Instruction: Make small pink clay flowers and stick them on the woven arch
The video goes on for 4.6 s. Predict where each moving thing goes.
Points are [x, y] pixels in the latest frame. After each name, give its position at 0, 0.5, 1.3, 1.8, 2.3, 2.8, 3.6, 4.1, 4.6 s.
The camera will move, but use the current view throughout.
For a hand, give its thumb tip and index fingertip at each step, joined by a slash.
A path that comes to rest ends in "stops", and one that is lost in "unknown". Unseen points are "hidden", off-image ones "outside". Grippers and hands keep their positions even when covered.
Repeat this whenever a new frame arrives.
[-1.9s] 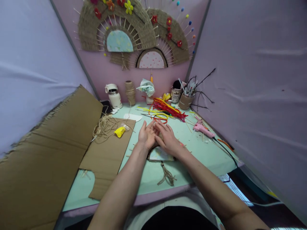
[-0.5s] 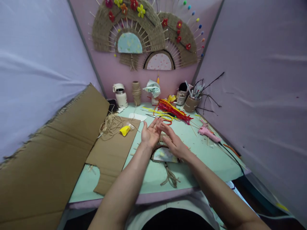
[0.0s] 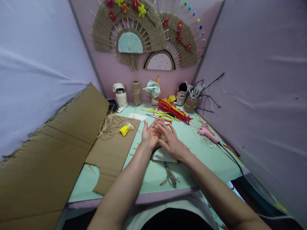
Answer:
small pink clay petal: hidden [155, 134] hidden hidden hidden hidden hidden [182, 139] [177, 141]
left hand: [146, 120]/[158, 117] [142, 120]/[155, 117] [140, 120]/[155, 117] [140, 120]/[156, 116] [141, 120]/[157, 116] [143, 120]/[160, 117] [148, 119]/[166, 119] [148, 118]/[162, 119] [147, 118]/[161, 119]
right hand: [158, 140]/[156, 125] [155, 148]/[154, 130] [154, 160]/[154, 134] [155, 161]/[156, 134] [156, 158]/[156, 132] [155, 153]/[157, 128] [160, 137]/[159, 137] [184, 139]/[182, 139] [180, 140]/[177, 137]

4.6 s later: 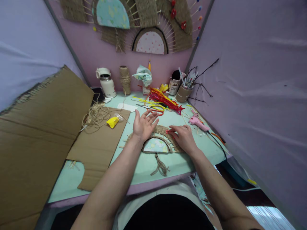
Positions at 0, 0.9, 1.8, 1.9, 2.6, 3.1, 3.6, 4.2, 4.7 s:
pink clay in plastic bag: hidden hidden hidden hidden [144, 119] [165, 122] [167, 124] stops
left hand: [136, 109]/[151, 109] [136, 109]/[150, 109] [137, 108]/[150, 110] [137, 108]/[149, 109] [146, 121]/[145, 117] [161, 124]/[164, 118] [162, 125]/[166, 121] [164, 127]/[168, 123] [165, 128]/[168, 124]

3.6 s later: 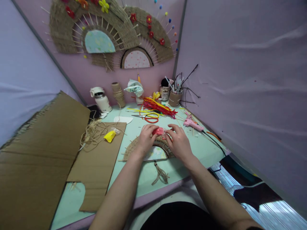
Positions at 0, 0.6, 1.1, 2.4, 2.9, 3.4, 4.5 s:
pink clay in plastic bag: [159, 132] [160, 132] [160, 134] [137, 131] stops
left hand: [157, 133]/[160, 128] [159, 134]/[161, 130] [159, 135]/[162, 131] [162, 134]/[161, 129] [162, 135]/[161, 129] [148, 124]/[147, 122] [133, 122]/[133, 120]
right hand: [166, 134]/[162, 133] [165, 134]/[163, 134] [165, 136]/[164, 137] [165, 135]/[163, 133] [164, 136]/[162, 136] [158, 123]/[158, 123] [143, 125]/[140, 125]

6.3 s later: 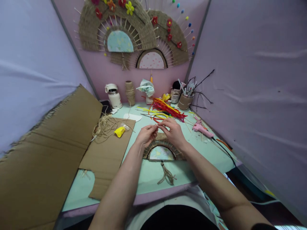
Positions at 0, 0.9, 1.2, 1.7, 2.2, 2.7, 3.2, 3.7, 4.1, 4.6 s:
small pink clay petal: [158, 125] [151, 131] [148, 132] [149, 133] [150, 134] [151, 135] [163, 129] [165, 130] [166, 131] [177, 138]
left hand: [159, 124]/[157, 128] [133, 120]/[148, 116] [132, 120]/[146, 115] [134, 119]/[151, 116] [133, 119]/[149, 116] [134, 118]/[150, 116] [162, 127]/[162, 127] [164, 129]/[162, 125] [166, 131]/[165, 126] [165, 128]/[163, 126]
right hand: [159, 125]/[157, 126] [147, 140]/[146, 128] [147, 145]/[147, 129] [146, 147]/[145, 129] [148, 150]/[146, 133] [153, 135]/[150, 136] [164, 130]/[163, 129] [168, 129]/[166, 127] [167, 131]/[164, 130] [178, 137]/[175, 137]

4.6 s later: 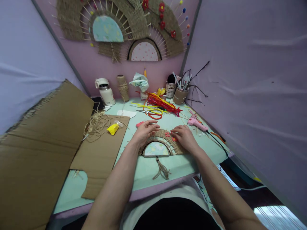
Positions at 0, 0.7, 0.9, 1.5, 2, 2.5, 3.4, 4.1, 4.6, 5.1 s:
small pink clay petal: hidden hidden hidden [163, 130] [161, 128] [161, 128] hidden hidden [145, 119] hidden
left hand: [158, 123]/[157, 122] [159, 124]/[157, 123] [159, 124]/[158, 123] [164, 130]/[162, 126] [163, 128]/[159, 124] [161, 127]/[159, 125] [130, 114]/[129, 113] [140, 117]/[139, 113] [141, 113]/[144, 118] [131, 113]/[142, 112]
right hand: [172, 132]/[170, 133] [170, 133]/[168, 134] [172, 133]/[168, 132] [166, 130]/[164, 130] [162, 129]/[160, 130] [164, 126]/[164, 127] [142, 123]/[143, 124] [148, 119]/[144, 119] [147, 120]/[144, 118] [145, 122]/[142, 123]

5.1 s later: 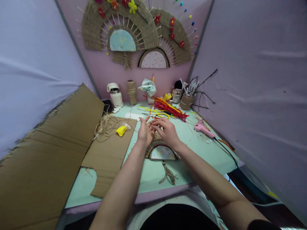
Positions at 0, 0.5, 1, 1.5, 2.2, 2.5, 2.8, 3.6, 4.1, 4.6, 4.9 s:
small pink clay petal: hidden hidden hidden hidden hidden hidden hidden [164, 133] [177, 138] stops
left hand: [140, 116]/[150, 115] [132, 119]/[147, 115] [131, 118]/[148, 114] [133, 118]/[150, 114] [132, 119]/[149, 114] [134, 119]/[152, 115] [137, 119]/[153, 115] [145, 117]/[161, 117] [147, 117]/[160, 120] [148, 117]/[160, 120] [159, 121]/[163, 123]
right hand: [153, 125]/[150, 126] [146, 141]/[144, 129] [146, 145]/[145, 131] [148, 143]/[147, 128] [148, 147]/[146, 133] [147, 147]/[145, 131] [151, 141]/[149, 127] [167, 133]/[166, 134] [178, 136]/[177, 139] stops

